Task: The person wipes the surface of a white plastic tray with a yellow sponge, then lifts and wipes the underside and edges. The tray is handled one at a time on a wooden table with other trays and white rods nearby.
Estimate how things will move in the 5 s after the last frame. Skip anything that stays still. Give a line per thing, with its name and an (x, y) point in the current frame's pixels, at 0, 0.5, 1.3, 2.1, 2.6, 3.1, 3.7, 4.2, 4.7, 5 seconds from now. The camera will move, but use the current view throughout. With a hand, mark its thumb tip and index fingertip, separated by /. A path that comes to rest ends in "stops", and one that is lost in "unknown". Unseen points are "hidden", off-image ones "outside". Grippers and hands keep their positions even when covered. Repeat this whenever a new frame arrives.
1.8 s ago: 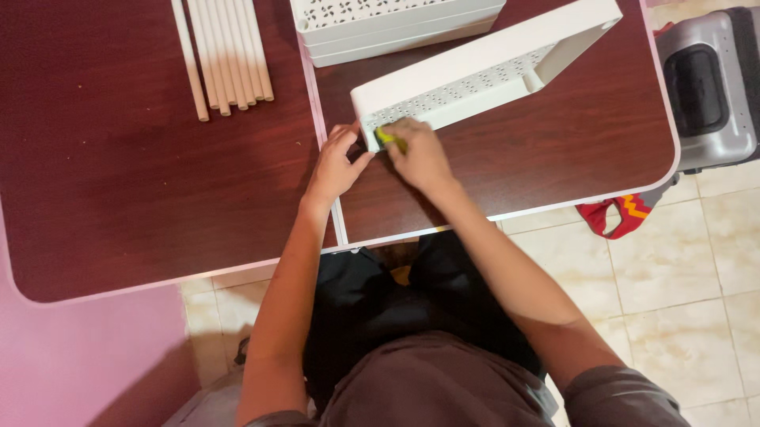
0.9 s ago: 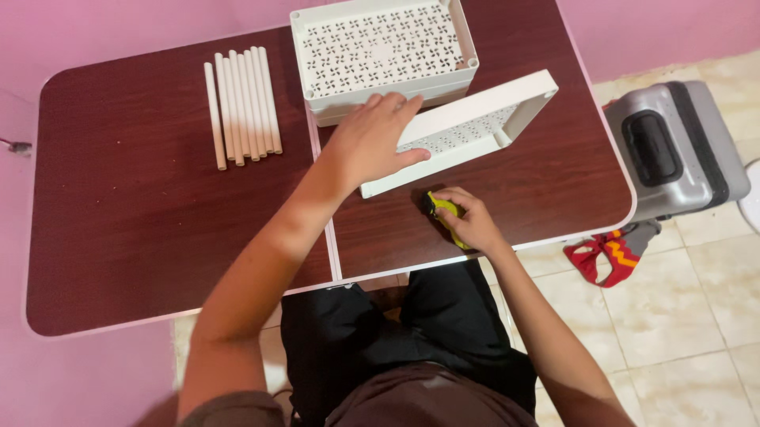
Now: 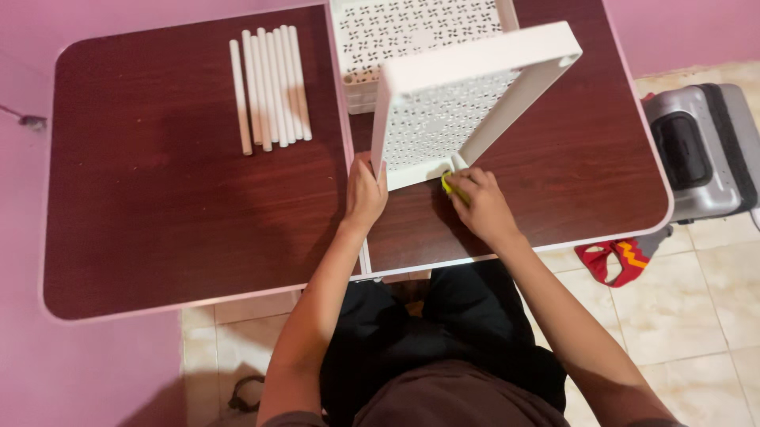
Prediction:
white perforated plastic tray: (457, 107) (451, 105) (456, 110) (462, 111) (456, 103) (463, 99) (467, 94) (465, 95) (464, 99) (468, 92)
yellow and black sponge: (452, 187) (422, 167) (403, 180) (435, 177) (407, 188) (407, 174) (439, 157) (450, 151) (404, 187) (423, 167)
left hand: (384, 163)/(374, 156) (396, 193)/(386, 162) stops
right hand: (451, 195)/(446, 179) (425, 176)/(417, 166) (408, 195)/(396, 183) (442, 192)/(430, 176) (416, 196)/(407, 180) (414, 186)/(408, 173) (441, 165)/(437, 152) (451, 158)/(447, 145) (417, 192)/(403, 186) (432, 173)/(423, 166)

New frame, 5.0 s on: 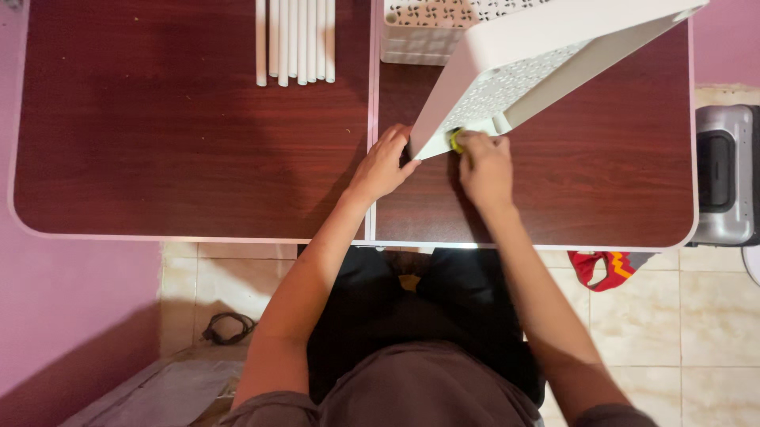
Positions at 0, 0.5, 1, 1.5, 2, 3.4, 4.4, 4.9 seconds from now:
white perforated plastic tray: (528, 65) (528, 65) (522, 59) (518, 47) (512, 55) (508, 66) (509, 79) (511, 74)
yellow and black sponge: (457, 141) (462, 145) (451, 155) (452, 136) (473, 130) (426, 151) stops
right hand: (465, 150)/(458, 140) (465, 152)/(462, 137) (466, 165)/(454, 152) (456, 140)/(452, 129) (477, 144)/(471, 132) (424, 158)/(424, 145) (431, 173)/(418, 156) (424, 165)/(417, 146)

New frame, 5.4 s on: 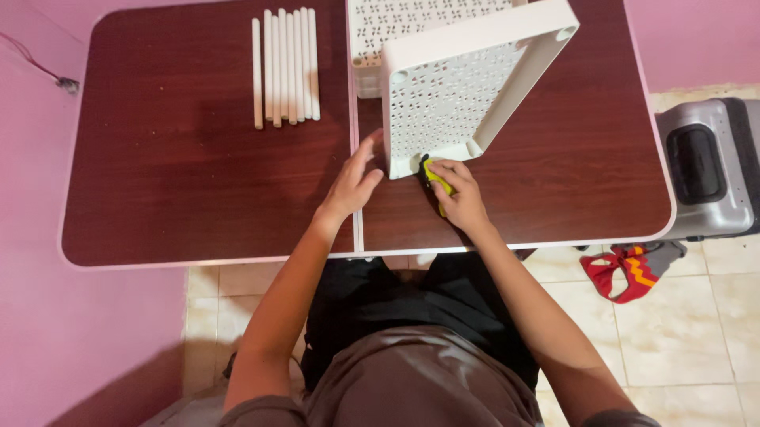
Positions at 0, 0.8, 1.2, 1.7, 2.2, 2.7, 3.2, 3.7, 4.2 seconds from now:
white perforated plastic tray: (461, 93) (419, 106) (434, 133) (437, 126) (439, 125) (431, 125) (438, 126) (438, 122) (445, 110)
yellow and black sponge: (436, 180) (451, 197) (478, 190) (481, 140) (400, 148) (384, 155) (470, 136) (380, 175) (372, 165)
left hand: (383, 170)/(377, 127) (362, 106)/(353, 77) (337, 153)/(328, 134) (360, 165)/(351, 143) (362, 172)/(352, 149) stops
right hand: (435, 184)/(429, 166) (450, 199)/(447, 182) (476, 193)/(476, 175) (481, 149)/(481, 131) (407, 165)/(401, 149) (390, 171)/(382, 153) (472, 146)/(472, 132) (392, 183)/(378, 170) (382, 180)/(373, 166)

